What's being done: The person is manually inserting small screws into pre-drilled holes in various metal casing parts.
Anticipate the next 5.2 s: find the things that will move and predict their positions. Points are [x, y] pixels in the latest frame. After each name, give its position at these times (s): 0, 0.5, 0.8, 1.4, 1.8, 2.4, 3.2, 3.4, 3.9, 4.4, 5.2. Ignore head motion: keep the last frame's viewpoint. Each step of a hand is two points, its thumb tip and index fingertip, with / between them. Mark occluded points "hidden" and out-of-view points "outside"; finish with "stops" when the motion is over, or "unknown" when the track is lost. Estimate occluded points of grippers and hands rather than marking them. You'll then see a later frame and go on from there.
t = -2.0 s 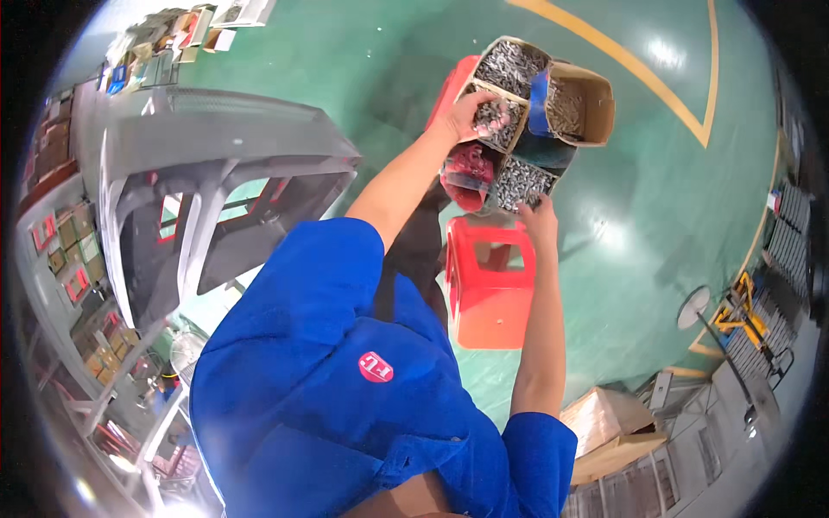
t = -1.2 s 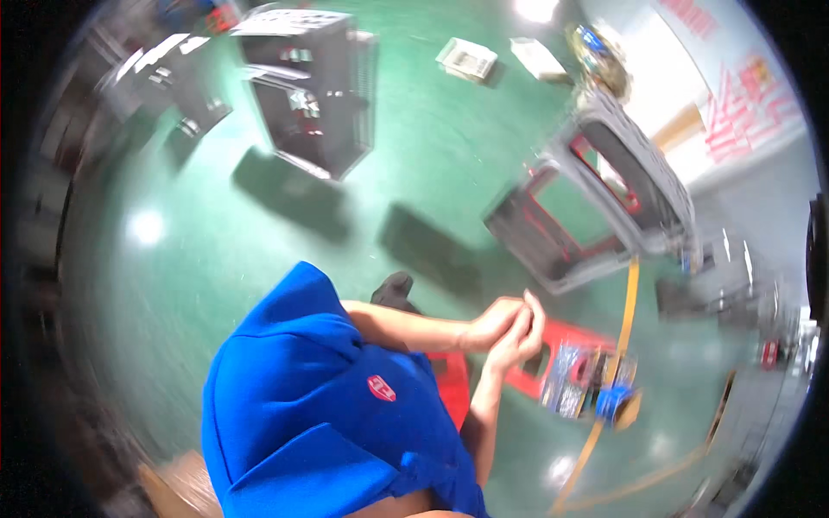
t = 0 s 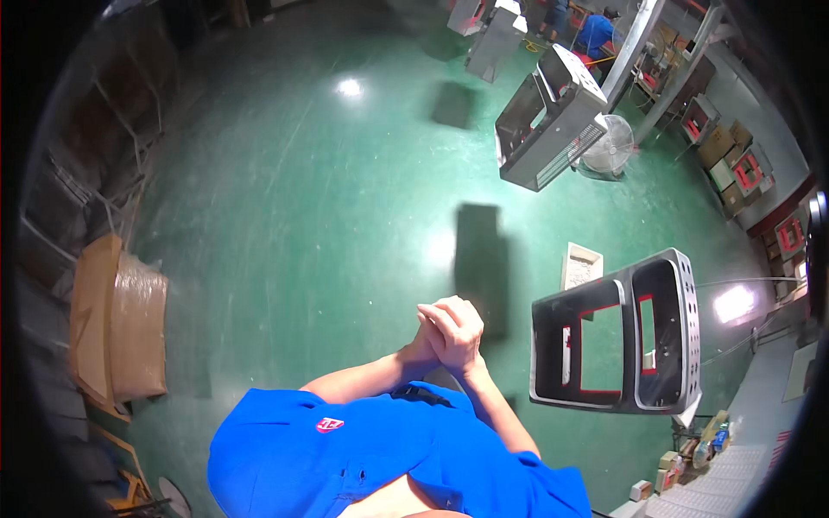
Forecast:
handful of small silver screws: hidden [471, 213] [445, 157] [445, 99] [465, 80] [464, 66] [484, 67] [473, 60] [448, 47] [470, 48] [477, 46]
gray metal casing with perforated top: [549, 119] [549, 119] [549, 119] [549, 119] [549, 119] [559, 134] [537, 104] stops
small silver screw: hidden hidden [513, 140] [578, 107] [574, 108] [598, 137] hidden hidden hidden hidden hidden
small silver screw: hidden hidden hidden hidden hidden hidden hidden hidden hidden [476, 41] [501, 38]
left hand: [451, 302]/[463, 309] [472, 197]/[483, 202] [448, 144]/[446, 151] [450, 93]/[447, 95] [470, 76]/[467, 77] [470, 63]/[466, 64] [491, 64]/[486, 64] [479, 58]/[475, 58] [455, 45]/[453, 46] [477, 48]/[473, 47] [483, 46]/[479, 45]
right hand: [424, 315]/[426, 309] [481, 187]/[480, 175] [516, 142]/[519, 140] [576, 109]/[579, 108] [575, 109]/[576, 108] [596, 138]/[599, 136] [487, 60]/[492, 57] [477, 57]/[484, 55] [457, 42]/[460, 44] [478, 42]/[481, 41] [504, 38]/[504, 39]

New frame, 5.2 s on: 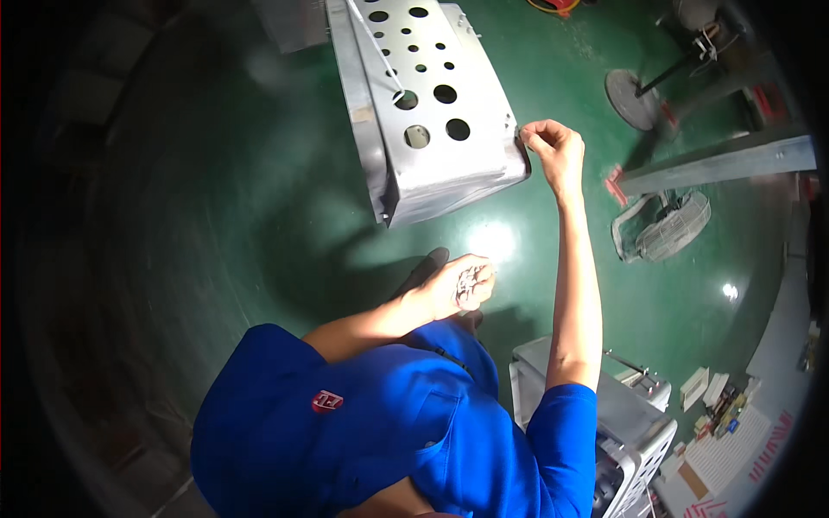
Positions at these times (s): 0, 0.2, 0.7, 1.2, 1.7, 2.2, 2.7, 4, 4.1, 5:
handful of small silver screws: [468, 282] [469, 272] [466, 242] [486, 302] [547, 369] [585, 393] [580, 397] [457, 453] [459, 459] [538, 474]
gray metal casing with perforated top: [598, 414] [598, 414] [598, 414] [598, 414] [598, 414] [586, 438] [577, 440] [591, 446] stops
gray metal casing with perforated top: [427, 110] [427, 110] [415, 111] [412, 125] stops
left hand: [485, 260]/[476, 281] [487, 250]/[476, 268] [490, 224]/[475, 237] [518, 302]/[503, 308] [573, 372]/[558, 367] [605, 397]/[594, 393] [597, 401]/[588, 397] [453, 459]/[453, 449] [448, 465]/[452, 453] [552, 477]/[544, 473]
right hand: [532, 134]/[530, 131] [526, 141]/[526, 137] [519, 156]/[531, 154] [516, 313]/[517, 306] [516, 366]/[517, 363] [516, 360]/[514, 357] [516, 364]/[514, 363] [451, 464]/[452, 462] [451, 471]/[452, 469] [520, 497]/[521, 497]

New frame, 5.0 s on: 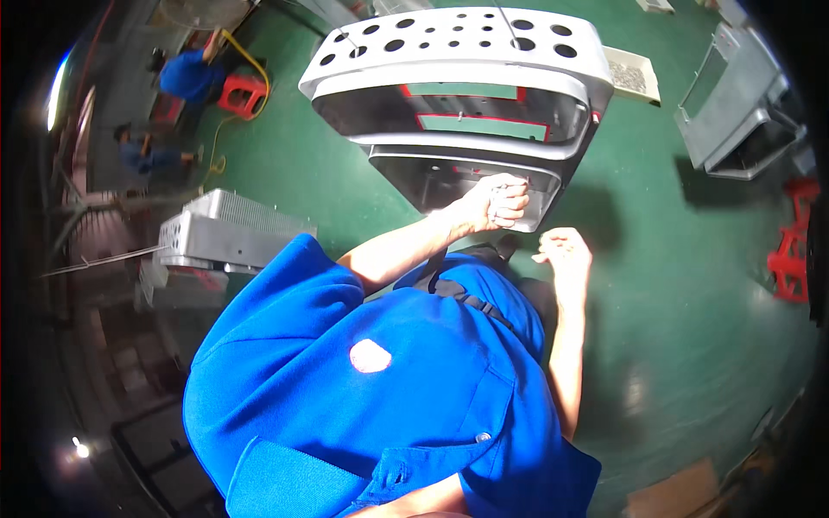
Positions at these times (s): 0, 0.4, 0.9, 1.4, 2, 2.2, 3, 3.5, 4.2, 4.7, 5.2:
handful of small silver screws: [499, 203] [489, 244] [464, 276] [504, 263] [648, 226] [656, 213] [647, 157] [640, 154] [640, 162] [671, 144] [675, 122]
small silver screw: hidden [531, 217] [551, 200] [586, 255] [750, 144] [768, 102] [771, 93] [769, 83] hidden hidden hidden
left hand: [521, 181]/[503, 194] [500, 212]/[489, 232] [473, 243]/[468, 267] [519, 232]/[509, 254] [655, 198]/[652, 215] [663, 185]/[661, 201] [656, 134]/[654, 147] [649, 132]/[647, 146] [645, 139]/[646, 153] [672, 108]/[683, 138] [679, 97]/[681, 116]
right hand: [548, 240]/[551, 239] [536, 213]/[536, 209] [554, 200]/[555, 200] [587, 250]/[590, 247] [752, 148]/[753, 144] [769, 107]/[771, 106] [769, 90]/[779, 102] [758, 75]/[767, 82] [751, 56]/[756, 57] [678, 133]/[680, 123] [696, 111]/[696, 111]

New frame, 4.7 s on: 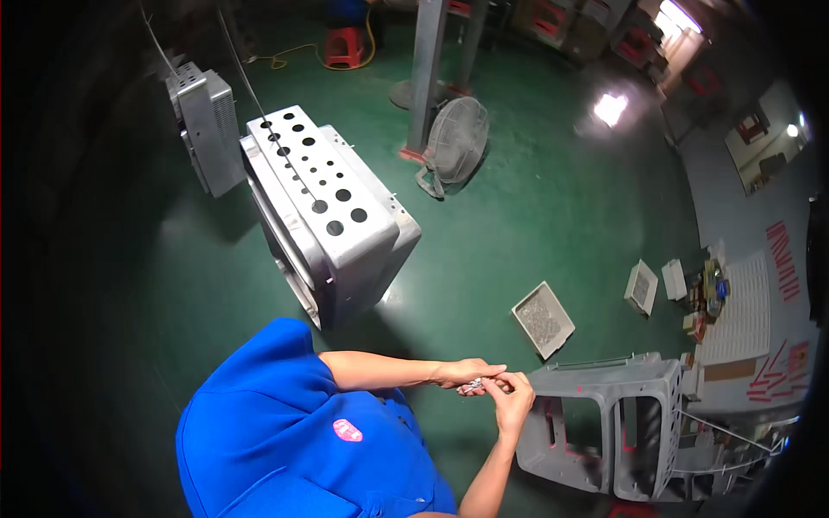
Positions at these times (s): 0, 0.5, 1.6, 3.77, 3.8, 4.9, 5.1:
handful of small silver screws: [474, 385] [496, 375] [581, 381] [563, 419] [563, 421] hidden hidden
gray metal casing with perforated top: [602, 425] [602, 425] [606, 423] [601, 447] [602, 447] [605, 442] [611, 433]
small silver screw: hidden [523, 380] [551, 401] [502, 433] [503, 432] hidden hidden
left hand: [504, 365]/[492, 390] [523, 364]/[507, 376] [598, 378]/[591, 380] [581, 417]/[575, 415] [581, 418]/[575, 417] [563, 403]/[561, 402] [569, 392]/[566, 390]
right hand: [486, 383]/[498, 379] [528, 384]/[528, 384] [553, 402]/[547, 411] [504, 435]/[502, 435] [504, 434]/[503, 434] [563, 425]/[571, 421] [565, 418]/[568, 418]

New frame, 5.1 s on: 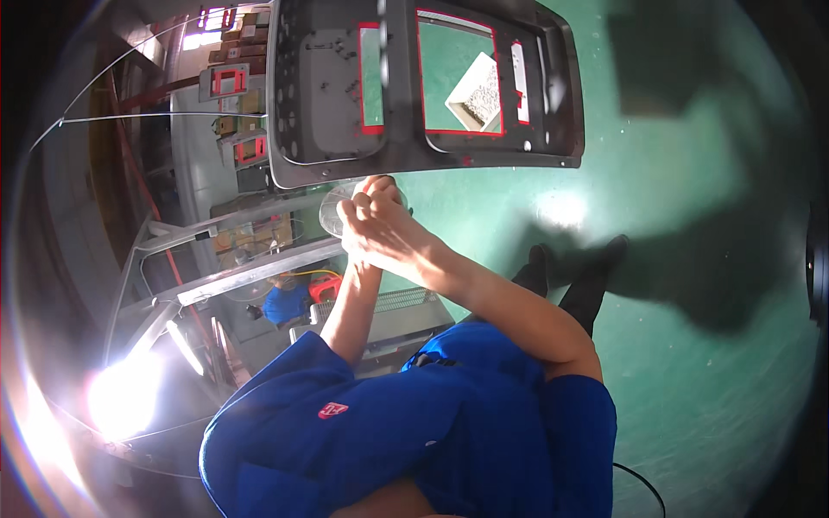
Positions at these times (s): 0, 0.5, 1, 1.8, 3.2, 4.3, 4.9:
handful of small silver screws: hidden [367, 202] [369, 197] [465, 212] [470, 138] hidden hidden
gray metal casing with perforated top: [425, 88] [405, 97] [397, 94] [396, 61] [419, 75] [424, 85] [424, 85]
left hand: [388, 191]/[389, 193] [365, 178]/[358, 194] [369, 172]/[362, 191] [477, 202]/[485, 186] [462, 107]/[467, 130] [541, 150]/[558, 144] [562, 104]/[586, 103]
right hand: [372, 229]/[377, 218] [423, 118]/[427, 109] [413, 121]/[418, 118] [461, 205]/[467, 193] outside [552, 172]/[542, 157] [583, 142]/[566, 118]

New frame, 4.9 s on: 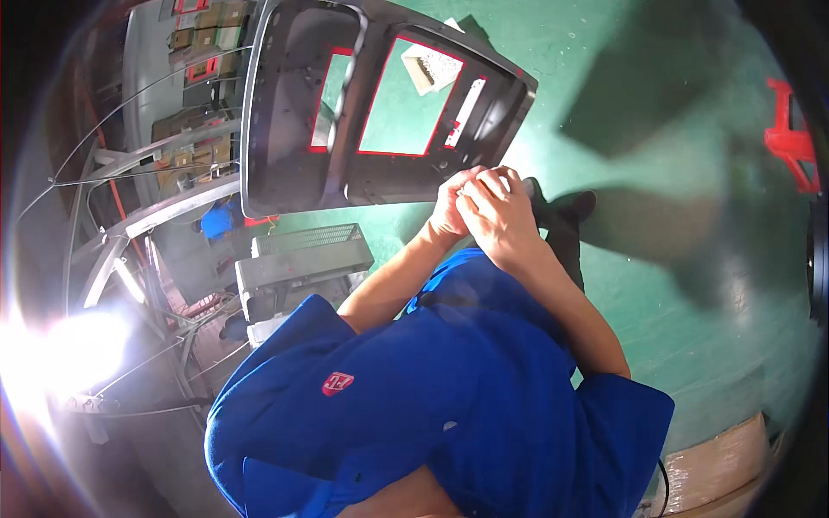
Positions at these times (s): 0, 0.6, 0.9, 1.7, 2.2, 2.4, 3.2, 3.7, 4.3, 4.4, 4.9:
handful of small silver screws: hidden [443, 143] [449, 168] [461, 200] [461, 188] [455, 179] hidden hidden hidden [592, 7] outside
gray metal casing with perforated top: [382, 110] [382, 110] [377, 130] [378, 126] [383, 121] [388, 136] [364, 109] stops
small silver screw: hidden [542, 85] [539, 81] [520, 78] [511, 71] [507, 68] hidden hidden hidden hidden hidden
left hand: [468, 173]/[487, 178] [444, 121]/[448, 139] [447, 147]/[451, 162] [456, 180]/[463, 191] [450, 170]/[459, 179] [446, 161]/[454, 171] [507, 78]/[516, 77] [565, 61]/[571, 67] [591, 3]/[599, 4] outside outside
right hand: [463, 222]/[459, 199] [546, 81]/[544, 79] [542, 80]/[541, 77] [520, 74]/[523, 73] [510, 69]/[515, 69] [506, 67]/[509, 66] [498, 90]/[495, 82] [560, 80]/[558, 76] [590, 10]/[587, 5] outside [652, 14]/[651, 13]

